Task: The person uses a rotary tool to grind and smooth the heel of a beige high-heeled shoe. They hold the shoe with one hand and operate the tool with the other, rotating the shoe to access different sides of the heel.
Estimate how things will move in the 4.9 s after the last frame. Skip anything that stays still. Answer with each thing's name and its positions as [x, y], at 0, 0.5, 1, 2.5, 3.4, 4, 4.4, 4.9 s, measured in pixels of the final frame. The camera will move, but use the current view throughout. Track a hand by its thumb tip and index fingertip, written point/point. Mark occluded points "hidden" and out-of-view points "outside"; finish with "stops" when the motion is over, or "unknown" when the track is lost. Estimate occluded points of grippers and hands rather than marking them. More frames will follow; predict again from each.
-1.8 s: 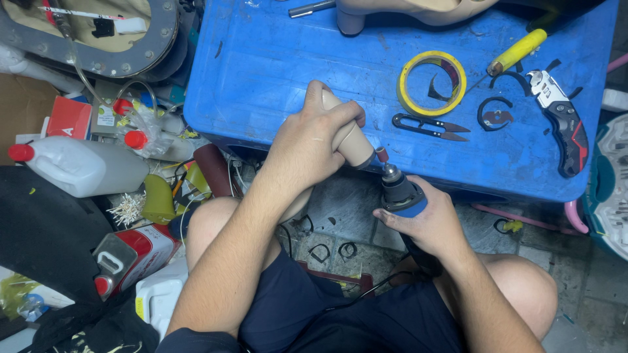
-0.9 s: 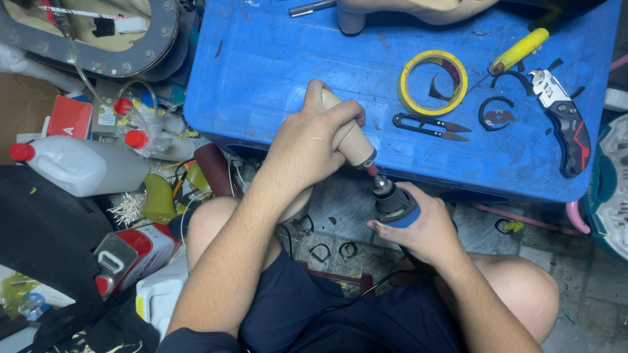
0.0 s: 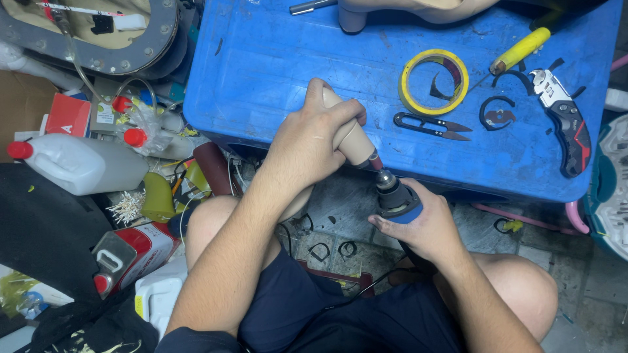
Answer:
beige high-heeled shoe with gold buckle: [348, 137] [348, 138] [348, 138] [349, 136] [330, 150] [313, 181] [319, 183] [321, 191]
blue and black rotary tool: [399, 205] [406, 201] [406, 198] [403, 201] [428, 211] [438, 211] [435, 207] [435, 218]
left hand: [340, 151]/[361, 119] [339, 149]/[361, 119] [339, 151]/[361, 119] [338, 149]/[361, 117] [337, 162]/[362, 124] [300, 162]/[348, 113] [308, 157]/[330, 126] [342, 136]/[350, 137]
right hand: [372, 223]/[389, 188] [378, 219]/[394, 187] [378, 217]/[396, 186] [375, 218]/[393, 186] [410, 223]/[412, 186] [429, 214]/[421, 179] [422, 211]/[420, 178] [407, 229]/[415, 202]

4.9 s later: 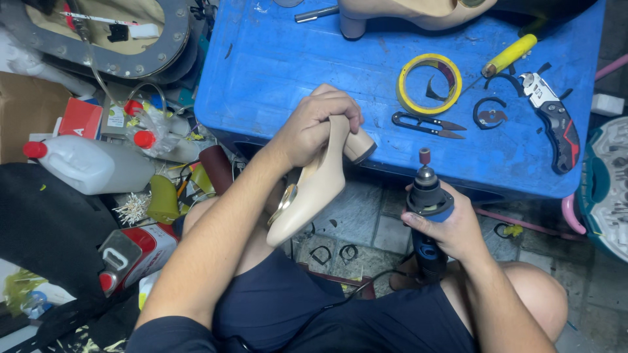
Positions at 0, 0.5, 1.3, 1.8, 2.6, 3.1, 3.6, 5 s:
beige high-heeled shoe with gold buckle: [322, 178] [319, 196] [315, 187] stops
blue and black rotary tool: [430, 208] [415, 202] [408, 196] [407, 194] [404, 197] stops
left hand: [342, 126]/[349, 128] [345, 143]/[355, 136] [355, 138]/[359, 129] [356, 138]/[361, 130] [355, 136]/[359, 128] stops
right hand: [404, 219]/[411, 194] [388, 219]/[402, 197] [384, 213]/[396, 185] [384, 212]/[397, 179] [381, 215]/[396, 180] stops

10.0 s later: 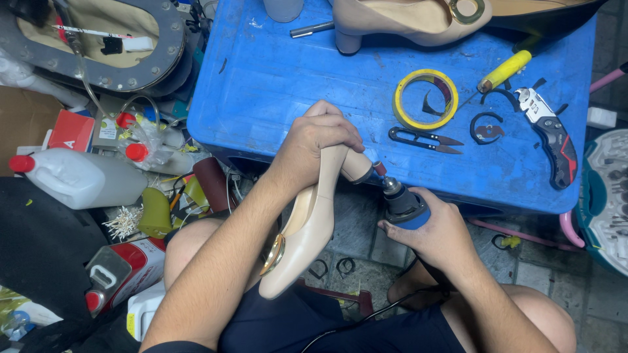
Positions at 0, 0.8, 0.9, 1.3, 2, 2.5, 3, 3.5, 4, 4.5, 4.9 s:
beige high-heeled shoe with gold buckle: [318, 211] [319, 211] [318, 211] [320, 210] [319, 209] [319, 208] [323, 206] [324, 205] [325, 205] [325, 202] [330, 206]

